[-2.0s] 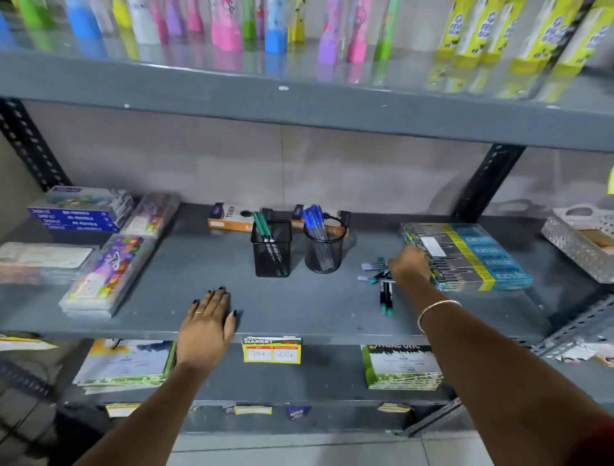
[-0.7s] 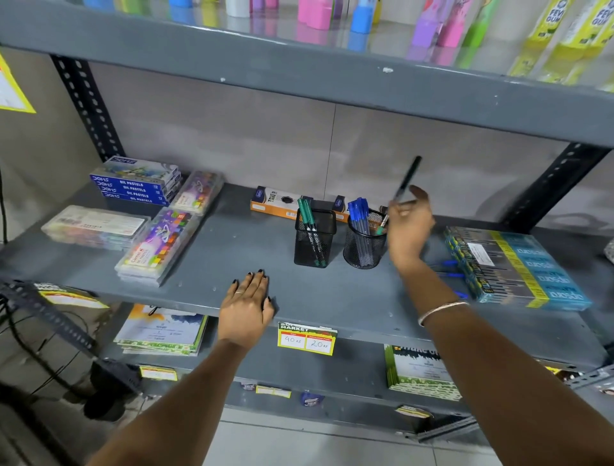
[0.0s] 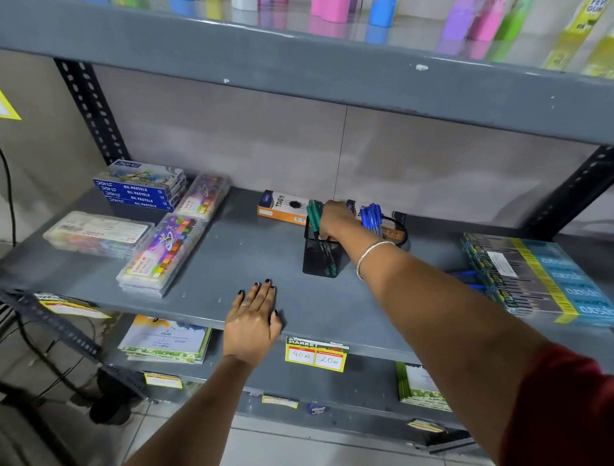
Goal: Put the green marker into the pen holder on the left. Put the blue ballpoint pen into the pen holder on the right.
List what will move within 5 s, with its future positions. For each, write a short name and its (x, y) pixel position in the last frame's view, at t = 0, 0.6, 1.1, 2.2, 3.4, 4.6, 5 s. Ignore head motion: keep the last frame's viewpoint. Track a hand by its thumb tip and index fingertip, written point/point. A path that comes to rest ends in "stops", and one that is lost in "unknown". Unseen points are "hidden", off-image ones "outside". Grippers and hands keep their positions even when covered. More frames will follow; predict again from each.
blue ballpoint pen: hidden hidden (449, 297) (382, 299) (429, 212) hidden hidden
right hand: (322, 225)/(326, 214) (333, 220)/(337, 212) (465, 284)/(454, 286) (384, 292)/(372, 285) (434, 210)/(445, 199) (468, 280)/(481, 281) (465, 283)/(474, 281)

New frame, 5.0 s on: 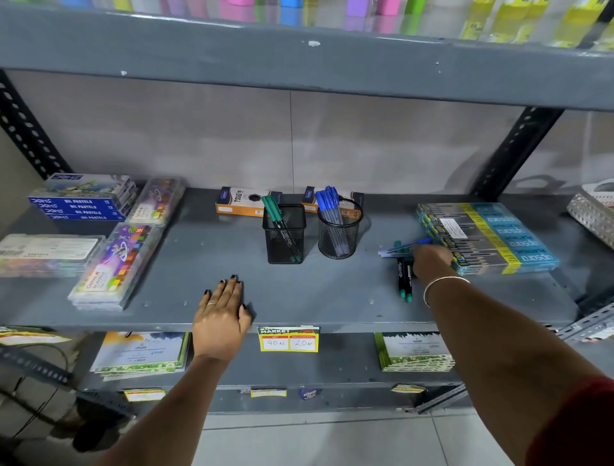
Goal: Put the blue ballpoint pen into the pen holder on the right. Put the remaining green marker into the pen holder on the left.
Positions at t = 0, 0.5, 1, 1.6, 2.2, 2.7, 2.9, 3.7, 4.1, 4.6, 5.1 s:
blue ballpoint pen: (403, 248) (405, 231) (409, 208) (319, 206) hidden hidden hidden hidden hidden hidden hidden
blue ballpoint pen: (400, 256) (400, 256) (400, 256) (400, 256) (400, 256) (389, 251) (391, 254) (323, 201) hidden hidden hidden
green marker: (401, 272) (401, 272) (401, 272) (401, 272) (401, 272) (401, 272) (401, 272) (401, 272) (401, 272) (401, 272) (384, 191)

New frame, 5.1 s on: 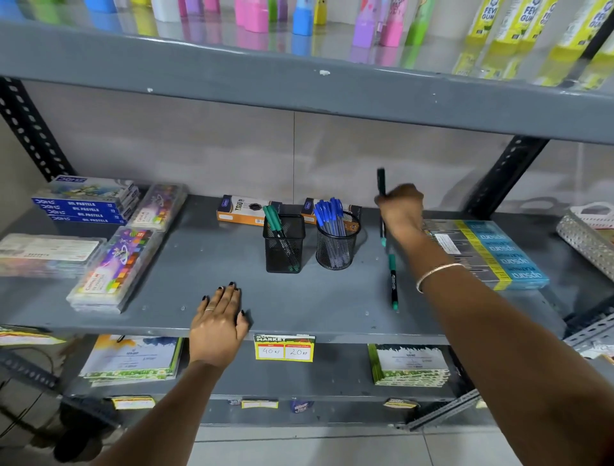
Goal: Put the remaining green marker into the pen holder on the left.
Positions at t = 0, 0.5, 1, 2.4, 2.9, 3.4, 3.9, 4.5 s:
green marker: (382, 206) (282, 210) (277, 228) hidden hidden hidden hidden hidden
green marker: (393, 282) (393, 282) (393, 282) (345, 171) (274, 228) hidden hidden hidden
right hand: (375, 195)/(381, 195) (287, 210)/(289, 204) (290, 213)/(288, 211) (342, 179)/(345, 175) (295, 220)/(290, 216) (291, 210)/(286, 205) (267, 213)/(276, 206) (287, 215)/(291, 206)

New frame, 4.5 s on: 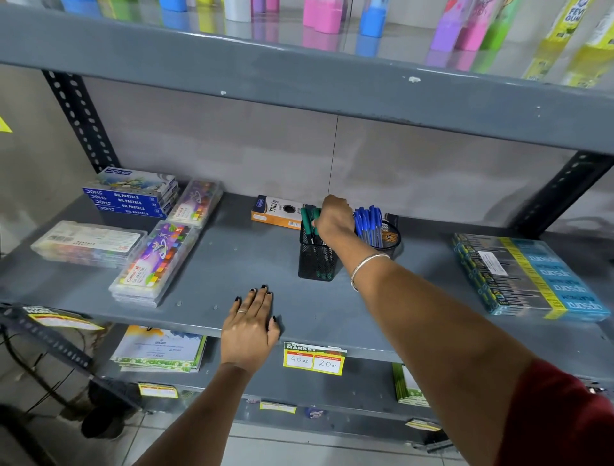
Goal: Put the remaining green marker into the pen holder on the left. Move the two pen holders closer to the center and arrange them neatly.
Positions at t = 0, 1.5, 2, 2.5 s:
round black mesh pen holder: (382, 242) (382, 242) (384, 247) (397, 275)
left hand: (271, 317)/(264, 301) (276, 310)/(266, 288) (344, 264)/(296, 240) (341, 280)/(307, 265)
right hand: (324, 221)/(328, 212) (398, 236)/(405, 229) (353, 261)/(396, 242) (358, 283)/(391, 273)

